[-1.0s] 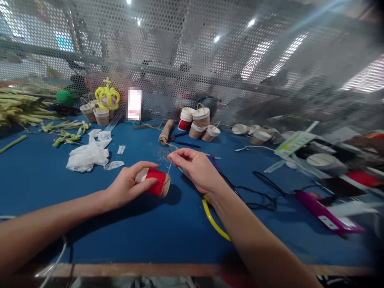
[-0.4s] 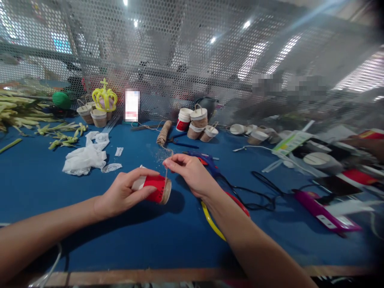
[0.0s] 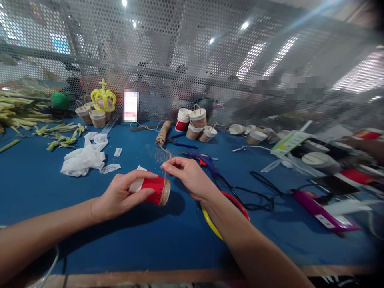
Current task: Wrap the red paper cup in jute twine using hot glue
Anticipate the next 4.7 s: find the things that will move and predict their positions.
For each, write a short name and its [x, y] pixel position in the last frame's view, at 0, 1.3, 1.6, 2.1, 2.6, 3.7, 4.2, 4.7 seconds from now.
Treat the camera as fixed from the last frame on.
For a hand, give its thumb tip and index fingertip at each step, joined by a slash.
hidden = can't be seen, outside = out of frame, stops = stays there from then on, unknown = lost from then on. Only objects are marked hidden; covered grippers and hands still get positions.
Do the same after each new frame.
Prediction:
red paper cup: [152, 190] [144, 173] [145, 174] [146, 174] [147, 173] [148, 189] stops
jute twine strand: [165, 170] [159, 160] [159, 159] [159, 159] [160, 158] [165, 161] stops
left hand: [150, 188]/[156, 178] [145, 163]/[145, 161] [146, 167]/[147, 163] [146, 168]/[148, 164] [145, 162]/[147, 154] [155, 178]/[155, 172] [155, 181]/[157, 171] [155, 183]/[158, 169]
right hand: [162, 165]/[162, 169] [153, 180]/[158, 177] [154, 180]/[162, 179] [155, 181]/[163, 180] [160, 180]/[166, 180] [161, 172]/[162, 176] [159, 173]/[161, 178] [158, 175]/[161, 180]

